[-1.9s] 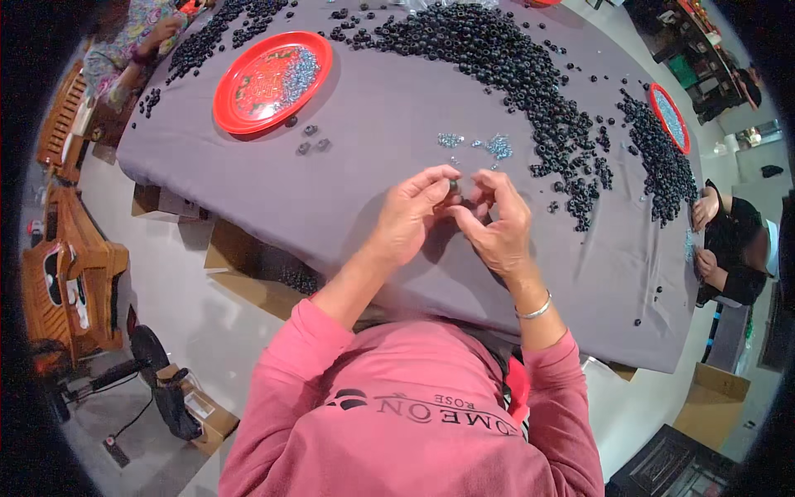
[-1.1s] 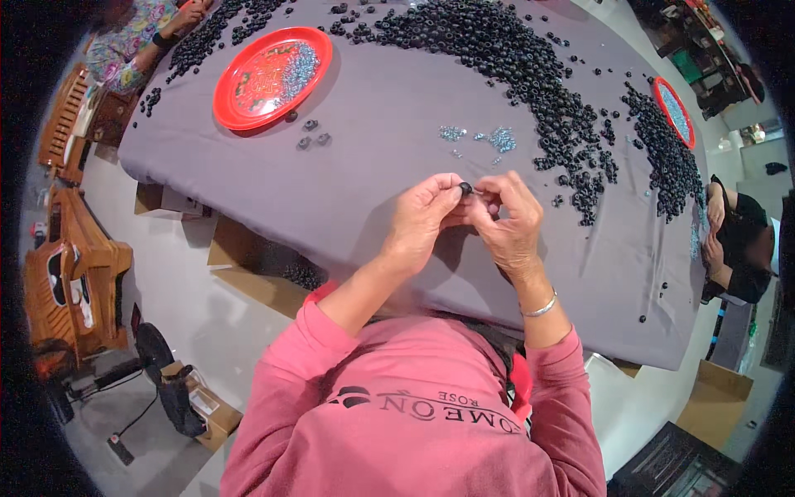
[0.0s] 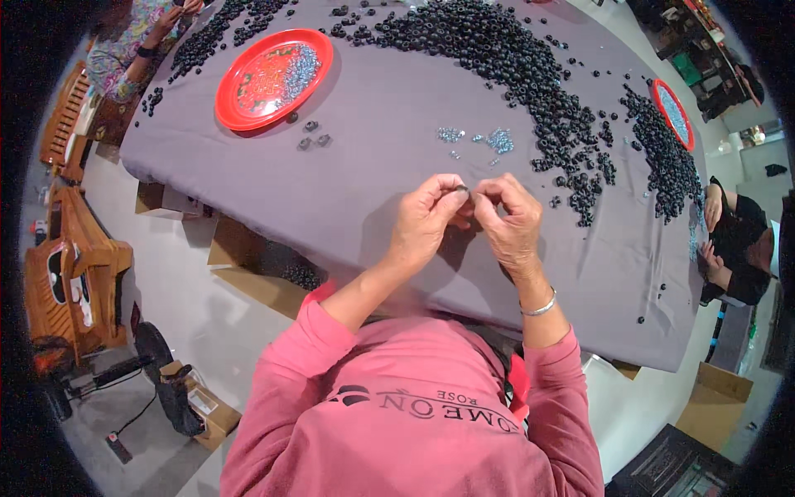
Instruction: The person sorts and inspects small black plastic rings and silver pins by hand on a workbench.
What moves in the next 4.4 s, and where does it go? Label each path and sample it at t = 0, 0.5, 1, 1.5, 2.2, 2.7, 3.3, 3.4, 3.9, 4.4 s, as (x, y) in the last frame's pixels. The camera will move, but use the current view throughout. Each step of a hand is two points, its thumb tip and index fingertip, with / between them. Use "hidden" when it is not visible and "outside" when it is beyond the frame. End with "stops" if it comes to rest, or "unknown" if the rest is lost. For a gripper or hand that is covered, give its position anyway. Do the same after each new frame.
black plastic ring: (462, 190) (447, 169) (450, 186) (448, 211) (447, 207) (442, 201) (419, 178) (422, 172) (423, 156) (464, 155)
small silver pin: (455, 154) (455, 154) (455, 154) (455, 154) (455, 154) (455, 154) (455, 154) (455, 154) (444, 166) (459, 162)
left hand: (459, 194)/(465, 188) (446, 174)/(449, 165) (451, 188)/(453, 181) (449, 217)/(451, 205) (449, 212)/(451, 205) (445, 206)/(447, 196) (416, 179)/(424, 170) (413, 171)/(425, 162) (412, 152)/(424, 146) (455, 151)/(460, 145)
right hand: (479, 194)/(481, 193) (507, 174)/(508, 173) (512, 214)/(508, 211) (469, 342)/(461, 329) (472, 346)/(474, 349) (494, 353)/(502, 352) (511, 165)/(506, 143) (462, 166)/(459, 155) (454, 145)/(453, 142) (475, 153)/(473, 141)

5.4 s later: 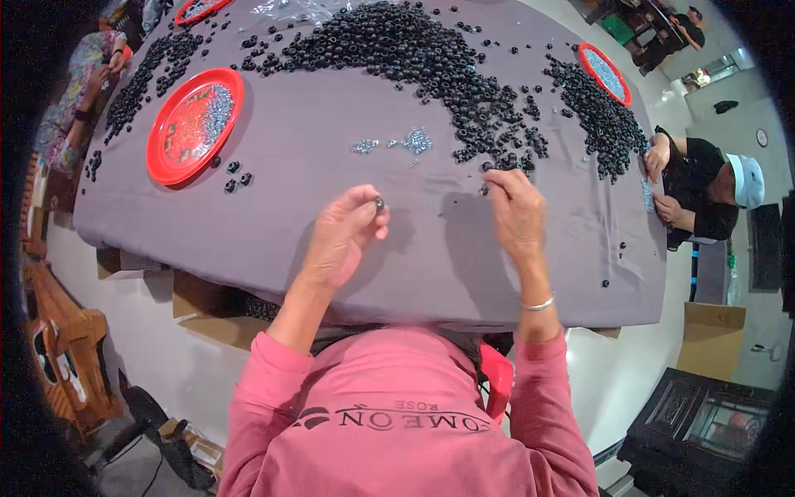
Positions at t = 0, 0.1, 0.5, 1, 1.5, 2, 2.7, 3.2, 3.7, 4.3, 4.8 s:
black plastic ring: (379, 204) (378, 200) (388, 205) (388, 208) (390, 213) (393, 211) (391, 211) (391, 211) (254, 171) stops
black plastic ring cap: (484, 190) (484, 190) (475, 198) (392, 206) (393, 211) hidden hidden hidden hidden hidden hidden
left hand: (372, 204)/(377, 198) (365, 202)/(373, 193) (356, 211)/(364, 201) (342, 216)/(351, 201) (342, 219)/(354, 203) (345, 219)/(357, 206) (343, 222)/(351, 208) (363, 214)/(370, 205) (240, 183)/(241, 168) (341, 212)/(341, 199) (361, 211)/(366, 195)
right hand: (493, 184)/(490, 176) (494, 185)/(490, 178) (467, 203)/(463, 196) (368, 210)/(360, 202) (363, 217)/(357, 209) (369, 219)/(356, 197) (352, 200)/(360, 231) (371, 195)/(380, 227) (473, 167)/(470, 163) (463, 182)/(462, 172) (377, 207)/(370, 203)

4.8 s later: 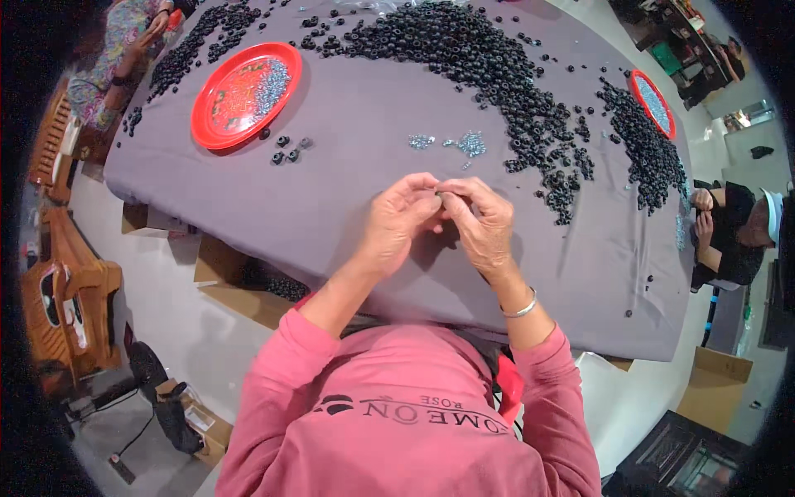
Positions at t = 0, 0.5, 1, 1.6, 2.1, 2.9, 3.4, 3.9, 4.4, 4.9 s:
black plastic ring: (441, 196) (442, 205) (443, 209) (409, 194) (407, 195) (425, 192) (435, 191) (425, 198) (402, 205) (396, 210)
small silver pin: (467, 165) (467, 165) (467, 165) (446, 169) (436, 183) hidden hidden hidden hidden hidden
black plastic ring cap: hidden hidden hidden hidden hidden hidden hidden (500, 166) (418, 200) (407, 205)
left hand: (431, 196)/(437, 182) (434, 200)/(440, 189) (433, 207)/(442, 195) (402, 192)/(410, 186) (404, 196)/(412, 187) (428, 177)/(437, 169) (427, 192)/(435, 182) (415, 198)/(423, 190) (395, 207)/(404, 194) (394, 211)/(401, 195)
right hand: (447, 195)/(441, 190) (451, 211)/(447, 193) (443, 219)/(439, 200) (457, 169)/(455, 160) (443, 183)/(444, 176) (442, 186)/(437, 164) (510, 191)/(508, 185) (511, 168)/(512, 163) (427, 204)/(425, 196) (411, 208)/(411, 201)

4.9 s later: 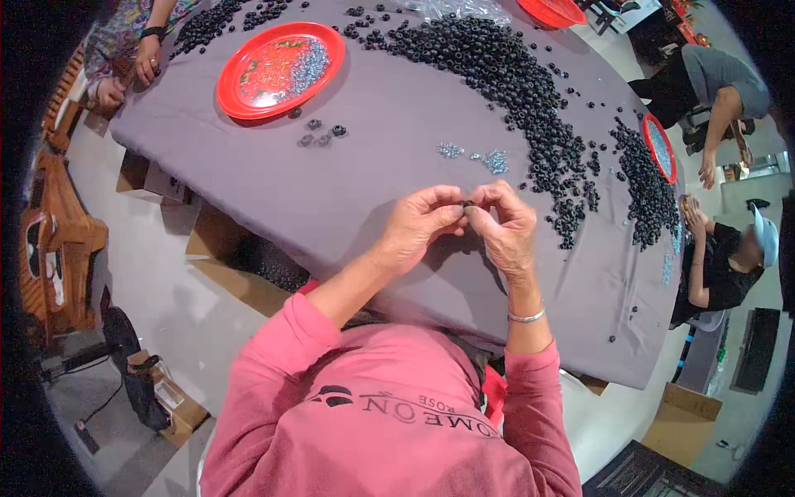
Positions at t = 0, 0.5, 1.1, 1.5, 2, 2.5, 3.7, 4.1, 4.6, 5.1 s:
black plastic ring: (465, 206) (467, 211) (467, 214) (468, 211) (472, 213) (470, 212) (349, 134) stops
black plastic ring: hidden hidden hidden hidden hidden hidden (534, 166) (469, 202) (476, 204) (471, 194)
left hand: (455, 207)/(462, 194) (456, 214)/(466, 202) (454, 216)/(464, 207) (458, 214)/(467, 206) (468, 212)/(475, 203) (469, 207)/(477, 198) (431, 197)/(438, 183) (449, 200)/(457, 190) (473, 203)/(471, 189) (464, 193)/(466, 184)
right hand: (472, 207)/(475, 201) (473, 217)/(474, 207) (508, 198)/(479, 214) (476, 197)/(465, 225) (487, 197)/(480, 225) (482, 193)/(479, 215) (543, 170)/(543, 164) (473, 209)/(475, 195) (480, 213)/(484, 195) (562, 181)/(561, 178)

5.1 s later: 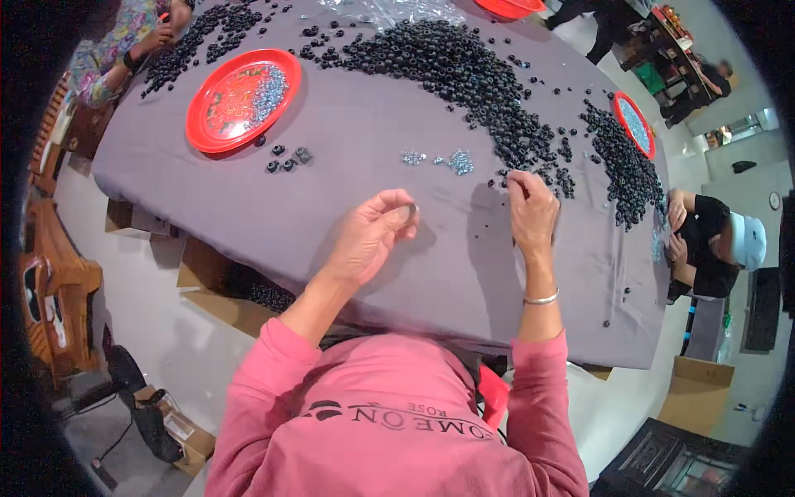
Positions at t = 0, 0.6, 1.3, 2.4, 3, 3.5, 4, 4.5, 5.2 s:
black plastic ring: (411, 210) (395, 214) (367, 201) (393, 206) (402, 212) (414, 217) (418, 215) (415, 230) (395, 235)
small silver pin: hidden (452, 178) (464, 194) (403, 204) (407, 211) hidden hidden hidden hidden
black plastic ring cap: hidden hidden hidden hidden hidden hidden (495, 193) (480, 202) (403, 232)
left hand: (404, 210)/(406, 200) (390, 212)/(394, 206) (361, 202)/(364, 194) (386, 206)/(391, 196) (397, 215)/(402, 200) (408, 215)/(416, 204) (408, 214)/(414, 206) (408, 230)/(414, 221) (393, 232)/(399, 221)
right hand: (515, 180)/(514, 177) (462, 179)/(459, 171) (472, 194)/(470, 189) (414, 203)/(412, 196) (421, 210)/(409, 202) (429, 212)/(420, 204) (526, 189)/(522, 185) (486, 200)/(489, 197) (416, 231)/(407, 220)

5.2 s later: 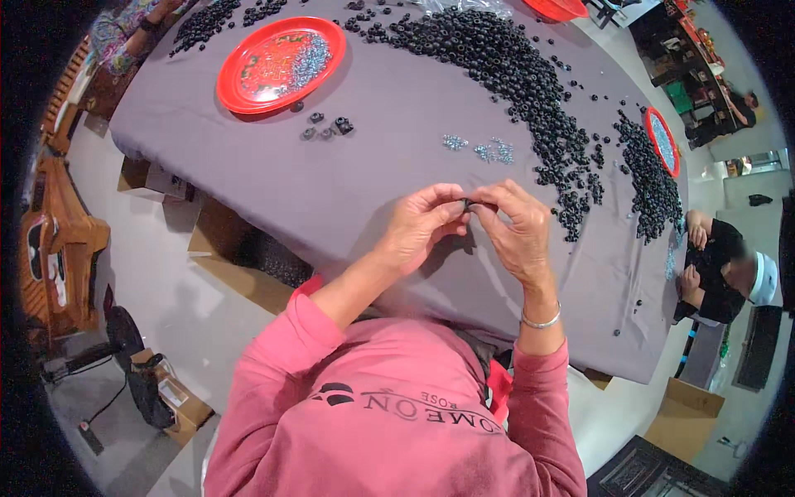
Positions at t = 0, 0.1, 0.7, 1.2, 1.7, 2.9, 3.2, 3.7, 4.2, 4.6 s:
black plastic ring: (466, 204) (464, 205) (465, 210) (461, 210) (471, 205) hidden hidden (385, 99) stops
left hand: (456, 203)/(461, 192) (455, 203)/(460, 193) (454, 209)/(467, 199) (450, 209)/(461, 200) (463, 205)/(474, 192) (352, 106)/(358, 94) (398, 110)/(407, 96) (497, 207)/(503, 194) (497, 199)/(504, 189) (492, 202)/(498, 193)
right hand: (482, 204)/(476, 191) (482, 206)/(477, 193) (476, 213)/(468, 197) (493, 189)/(471, 212) (474, 192)/(464, 202) (518, 215)/(525, 220) (598, 186)/(597, 179) (581, 169)/(580, 164) (621, 196)/(620, 192) (604, 187)/(603, 180)

